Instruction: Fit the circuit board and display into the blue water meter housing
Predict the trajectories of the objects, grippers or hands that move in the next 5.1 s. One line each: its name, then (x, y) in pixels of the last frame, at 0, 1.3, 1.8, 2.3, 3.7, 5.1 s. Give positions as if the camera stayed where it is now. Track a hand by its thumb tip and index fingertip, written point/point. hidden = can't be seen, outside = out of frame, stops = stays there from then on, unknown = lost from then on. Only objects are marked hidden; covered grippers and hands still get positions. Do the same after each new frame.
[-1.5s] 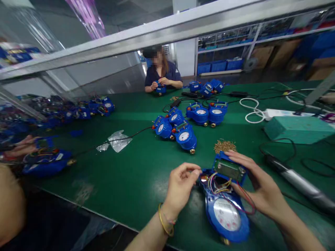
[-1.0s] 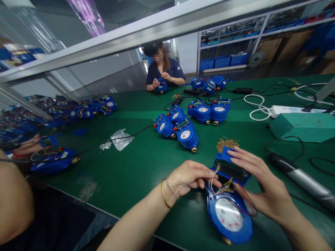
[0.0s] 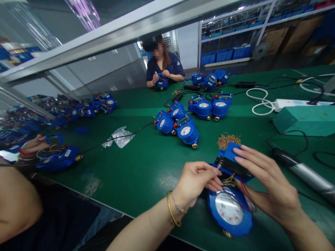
left hand: (227, 170)/(221, 176) (230, 171)/(222, 177) (230, 173)/(224, 181) (225, 174)/(222, 182) (224, 171)/(215, 180) (214, 171)/(217, 182)
right hand: (238, 174)/(237, 160) (237, 177)/(243, 158) (236, 179)/(241, 159) (235, 178)/(241, 159) (233, 179)/(237, 159) (231, 179)/(237, 157)

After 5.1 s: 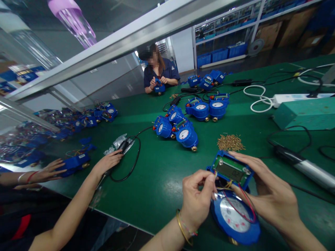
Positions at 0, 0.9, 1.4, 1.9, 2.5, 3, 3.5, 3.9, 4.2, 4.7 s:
circuit board with LCD in blue frame: (231, 170) (231, 166) (231, 170) (227, 165) (220, 163) (220, 160) (219, 160) stops
left hand: (213, 175)/(217, 186) (220, 172)/(219, 179) (225, 188)/(226, 154) (225, 180)/(224, 154) (220, 177)/(216, 155) (213, 173)/(217, 160) (213, 173)/(216, 159) (213, 172)/(217, 159) (212, 171)/(216, 158) (215, 174)/(215, 155)

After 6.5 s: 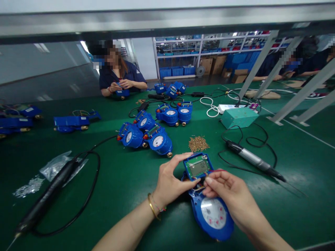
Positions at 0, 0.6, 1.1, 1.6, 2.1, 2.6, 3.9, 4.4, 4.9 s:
circuit board with LCD in blue frame: (198, 167) (197, 165) (200, 168) (200, 170) (200, 171) (199, 169) (201, 174) stops
left hand: (199, 180)/(193, 156) (199, 178)/(190, 158) (204, 182)/(192, 164) (211, 181)/(198, 160) (208, 179)/(197, 162) (209, 180)/(198, 162) (211, 186)/(200, 161) stops

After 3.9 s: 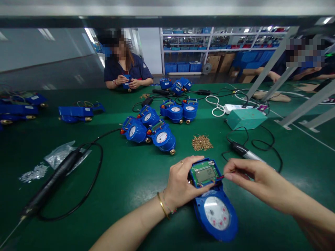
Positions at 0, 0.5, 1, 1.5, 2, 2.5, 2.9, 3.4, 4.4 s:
circuit board with LCD in blue frame: (205, 174) (203, 173) (203, 173) (203, 173) (201, 169) (199, 170) (201, 170) (203, 177) (197, 179)
left hand: (214, 186)/(205, 160) (214, 185)/(204, 159) (212, 186)/(203, 160) (213, 186)/(203, 160) (210, 181)/(200, 158) (210, 181)/(199, 160) (211, 182)/(200, 161) (214, 194)/(205, 164) (213, 188)/(195, 167)
right hand: (224, 174)/(228, 184) (222, 171)/(224, 175) (221, 174)/(225, 180) (219, 173)/(225, 180) (215, 173)/(215, 177) (208, 199)/(209, 174) (209, 177)/(212, 182) (212, 174)/(211, 180) (208, 177)/(207, 181)

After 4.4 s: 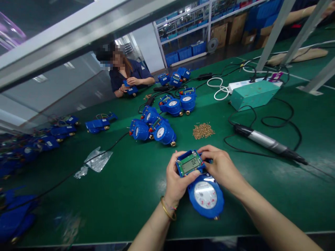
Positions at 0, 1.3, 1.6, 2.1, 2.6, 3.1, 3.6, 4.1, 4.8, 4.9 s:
circuit board with LCD in blue frame: (190, 165) (197, 169) (197, 168) (199, 168) (202, 168) (204, 167) (201, 165) (201, 165) (200, 162) (202, 163)
blue water meter housing with dial: (203, 190) (205, 193) (205, 192) (205, 192) (207, 191) (209, 191) (206, 191) (207, 191) stops
left hand: (200, 171)/(187, 155) (208, 184)/(196, 158) (208, 181)/(197, 157) (209, 182)/(199, 157) (213, 181)/(202, 157) (213, 177)/(203, 156) (211, 177)/(199, 155) (211, 177)/(199, 154) (210, 173)/(198, 154) (211, 173)/(198, 154)
right hand: (203, 162)/(201, 166) (208, 163)/(205, 168) (209, 163)/(203, 165) (216, 168)/(212, 174) (218, 168)/(215, 175) (218, 168)/(214, 173) (221, 170)/(217, 161) (219, 168)/(214, 167) (206, 184)/(209, 169) (203, 184)/(209, 168)

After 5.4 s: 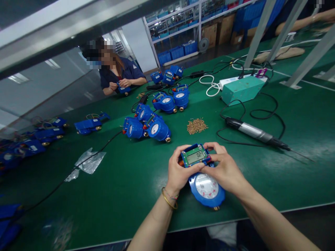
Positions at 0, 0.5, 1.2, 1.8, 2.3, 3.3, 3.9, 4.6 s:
circuit board with LCD in blue frame: (195, 156) (195, 158) (196, 159) (197, 159) (195, 159) (200, 159) (200, 161) (202, 162)
left hand: (205, 164)/(192, 148) (205, 168)/(193, 149) (206, 169)/(196, 150) (206, 169)/(195, 150) (205, 169)/(194, 151) (210, 170)/(198, 150) (212, 173)/(201, 151) (213, 174)/(201, 151)
right hand: (196, 164)/(199, 167) (201, 165)/(201, 168) (209, 165)/(201, 165) (218, 161)/(210, 158) (214, 163)/(208, 168) (217, 164)/(214, 152) (218, 168)/(213, 166) (219, 163)/(215, 163)

